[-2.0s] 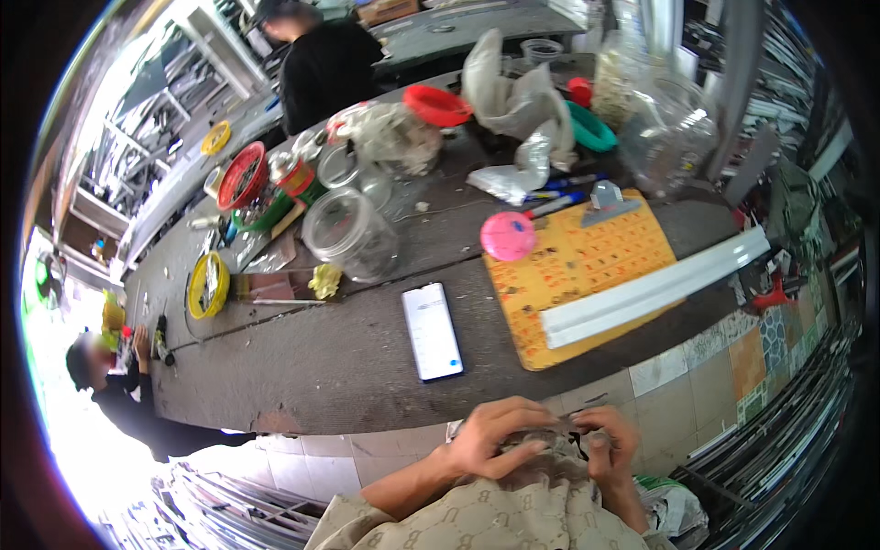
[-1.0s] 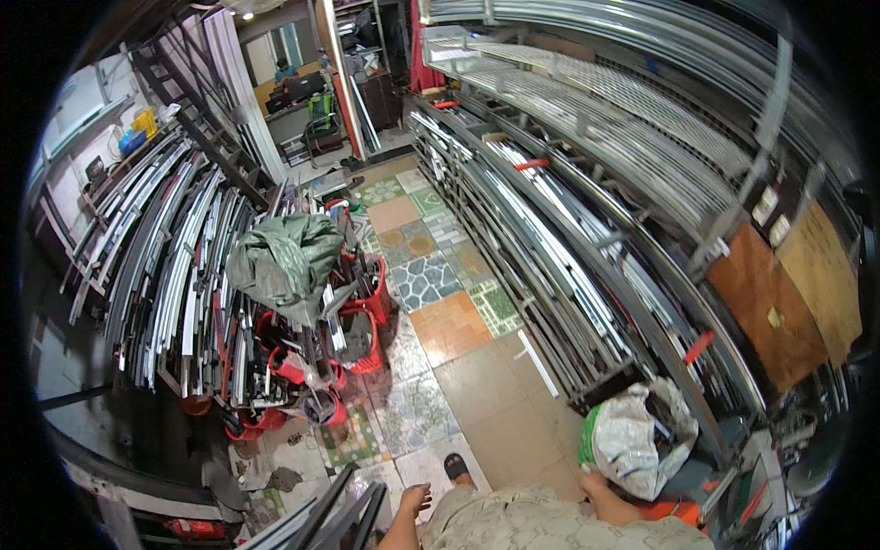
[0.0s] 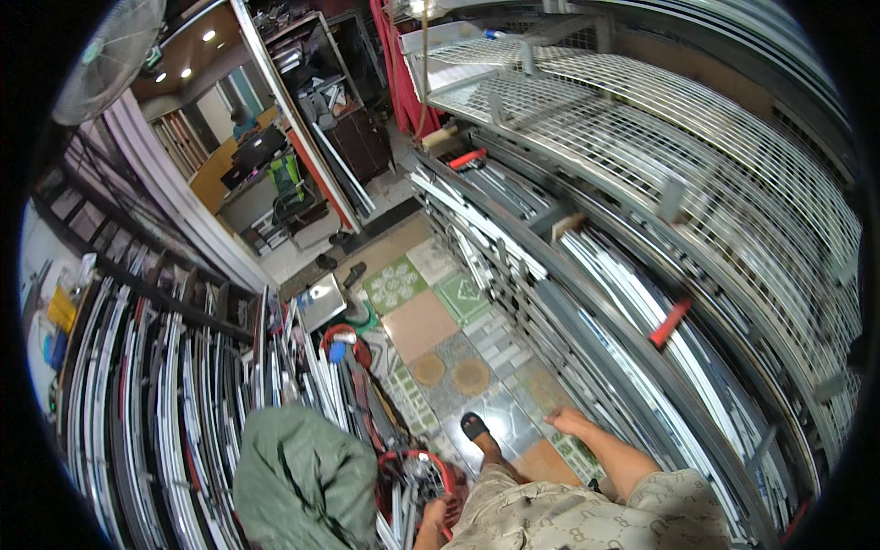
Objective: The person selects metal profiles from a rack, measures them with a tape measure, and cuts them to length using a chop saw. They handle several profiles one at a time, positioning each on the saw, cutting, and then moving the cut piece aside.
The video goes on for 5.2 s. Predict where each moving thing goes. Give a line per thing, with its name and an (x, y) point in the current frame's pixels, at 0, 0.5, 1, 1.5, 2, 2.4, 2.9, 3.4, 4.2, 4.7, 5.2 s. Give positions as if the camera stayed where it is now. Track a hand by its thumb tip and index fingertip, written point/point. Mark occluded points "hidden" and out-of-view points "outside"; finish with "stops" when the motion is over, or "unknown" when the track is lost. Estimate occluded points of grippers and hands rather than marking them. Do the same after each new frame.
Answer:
sliding metal stop with tan block: (440, 137) (440, 137) (440, 137) (446, 143) (471, 159) (529, 188) (644, 279) (753, 407) (769, 463) stops
left hand: (451, 494)/(456, 495) (403, 308)/(406, 312) (407, 181)/(409, 179) (423, 163)/(426, 152) (446, 176)/(451, 165) (491, 210)/(498, 189) (588, 301)/(603, 271) (706, 433)/(711, 412) (742, 502)/(743, 479) (699, 549)/(701, 532) (531, 541)/(520, 534)
right hand: (544, 420)/(553, 420) (483, 338)/(497, 351) (484, 258)/(484, 265) (366, 321)/(366, 331) (366, 314)/(363, 317) (374, 350)/(373, 351) (425, 419)/(422, 423) (556, 522)/(559, 521) outside outside (716, 546)/(717, 533)

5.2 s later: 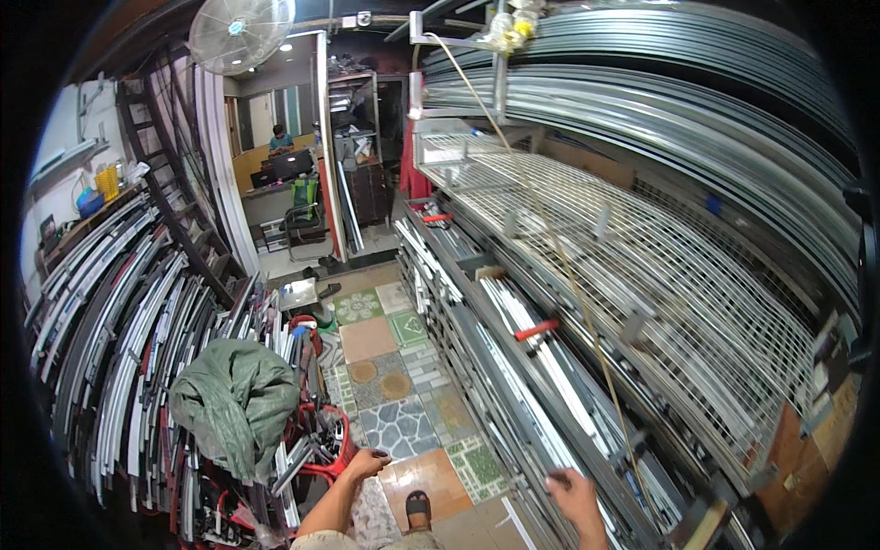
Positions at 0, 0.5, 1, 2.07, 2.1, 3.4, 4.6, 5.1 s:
sliding metal stop with tan block: (704, 527) (704, 527) (704, 527) (704, 527) (704, 527) (573, 360) (700, 528) outside
yellow air hose: (550, 234) (500, 103) (502, 24) (498, 138) (495, 157) hidden outside outside
left hand: (390, 460)/(385, 459) (351, 307)/(353, 307) (394, 220)/(398, 221) (398, 238)/(404, 242) (400, 242)/(406, 247) (540, 377)/(547, 353) (667, 538)/(668, 520) outside
right hand: (549, 483)/(553, 476) (491, 149)/(514, 129) (489, 52)/(495, 59) (411, 55)/(420, 58) (414, 68)/(423, 70) (364, 499)/(363, 503) unknown

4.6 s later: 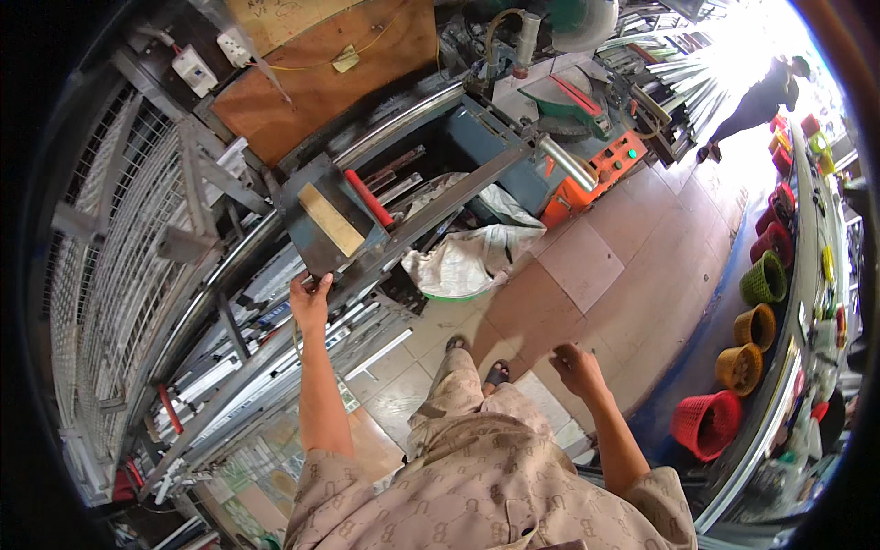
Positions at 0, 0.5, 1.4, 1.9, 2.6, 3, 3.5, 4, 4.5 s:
sliding metal stop with tan block: (330, 220) (407, 146) (462, 139) (463, 155) (465, 153) (465, 156) (469, 154) (473, 153) (477, 151)
left hand: (328, 275)/(309, 273) (388, 237)/(366, 233) (457, 185)/(429, 181) (471, 205)/(452, 193) (467, 206)/(461, 191) stops
right hand: (553, 361)/(560, 353) (505, 210)/(501, 179) (511, 130)/(514, 131) (502, 142)/(499, 142) (500, 141)/(498, 141) (499, 128)/(503, 142) (500, 137)/(492, 136) stops

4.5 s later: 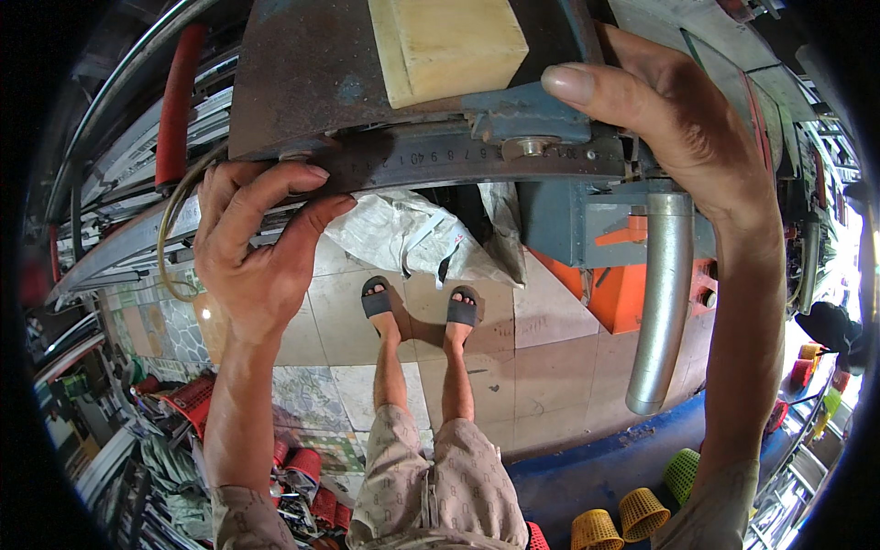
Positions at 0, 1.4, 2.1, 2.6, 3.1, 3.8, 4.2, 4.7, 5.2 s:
white aluminium profile: hidden hidden outside outside outside (802, 443) (826, 214) (712, 82) (717, 71)
sliding metal stop with tan block: (433, 58) outside hidden hidden outside stops
left hand: (337, 204)/(317, 174) (330, 271)/(300, 197) (525, 469)/(540, 446) (509, 393)/(501, 375) (523, 464)/(521, 442) (737, 540)/(757, 464) (782, 248)/(753, 177) (578, 180)/(567, 92) (489, 405)/(492, 411)
right hand: (553, 81)/(551, 64) (725, 167)/(728, 118) outside outside outside (826, 449)/(800, 422) (830, 234)/(804, 216) (709, 76)/(692, 72) (728, 73)/(711, 83)

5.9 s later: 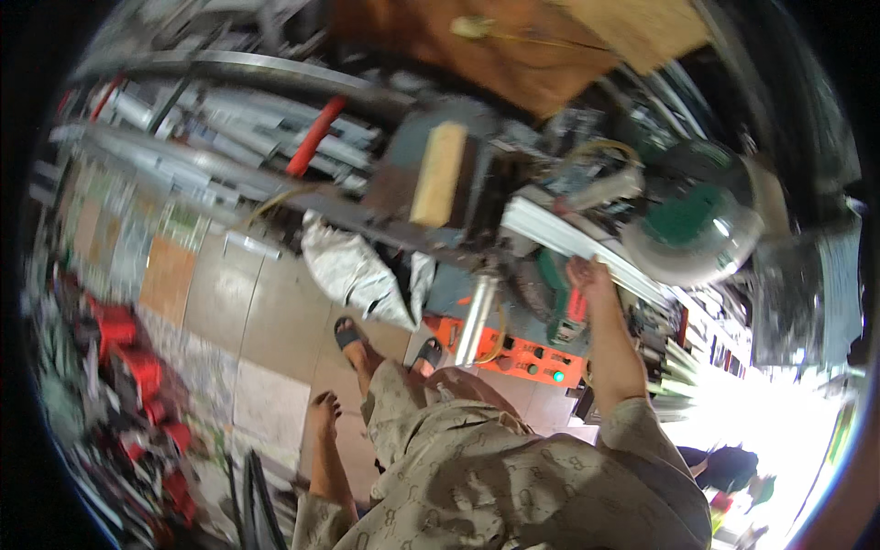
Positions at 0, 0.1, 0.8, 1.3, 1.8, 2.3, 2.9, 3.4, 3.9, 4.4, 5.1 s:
white aluminium profile: (591, 252) (585, 257) (660, 333) (686, 340) (671, 333) (673, 321) (648, 321) (583, 264) (565, 244) (567, 241) (578, 247)
left hand: (330, 394)/(331, 393) (325, 385)/(326, 385) (441, 253)/(439, 239) (745, 372)/(791, 294) (785, 329)/(776, 309) (803, 234)/(763, 235) (682, 305)/(656, 209) (500, 220)/(502, 218) (473, 197)/(469, 204) (514, 225)/(506, 219) (487, 211)/(496, 188)
right hand: (593, 252)/(585, 255) (589, 257)/(582, 258) (609, 355)/(602, 353) (585, 392)/(590, 387) (585, 398)/(590, 392) (627, 403)/(626, 404) (660, 394)/(670, 387) (616, 270)/(621, 267) (601, 260)/(588, 264) (597, 254)/(586, 256) (599, 266)/(588, 266)

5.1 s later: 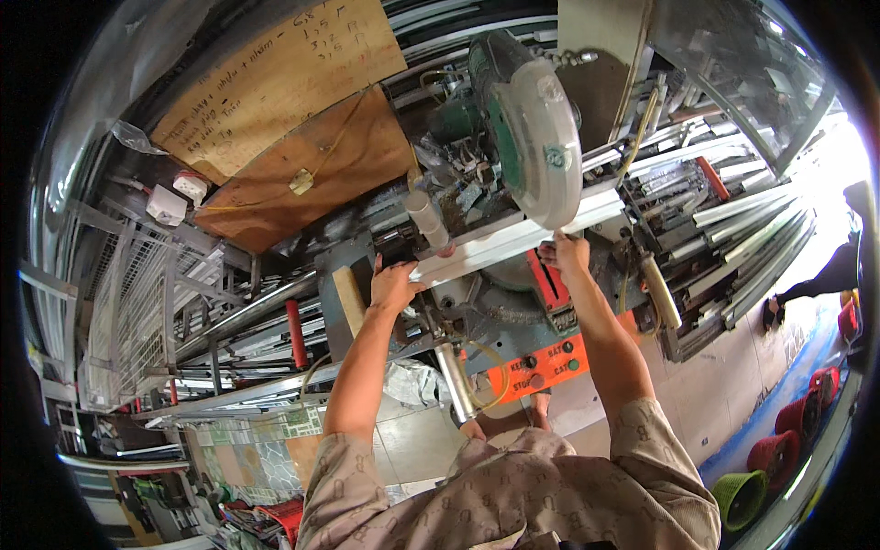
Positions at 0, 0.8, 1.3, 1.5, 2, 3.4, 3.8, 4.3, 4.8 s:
white aluminium profile: (520, 236) (515, 239) (512, 239) (513, 239) (514, 238) (498, 245) stops
left hand: (422, 287)/(415, 265) (417, 287)/(416, 263) (418, 286)/(417, 263) (419, 285)/(417, 262) (418, 284)/(418, 262) (394, 483)/(395, 484) (362, 430)/(364, 431) (368, 473)/(374, 463) (366, 486)/(372, 479)
right hand: (554, 231)/(550, 237) (510, 271)/(527, 238) (552, 298)/(562, 289) (542, 359)/(552, 365) (533, 357)/(537, 362) (552, 376)/(566, 368) (553, 397)/(560, 395) (467, 520)/(466, 521) (436, 510)/(437, 509)

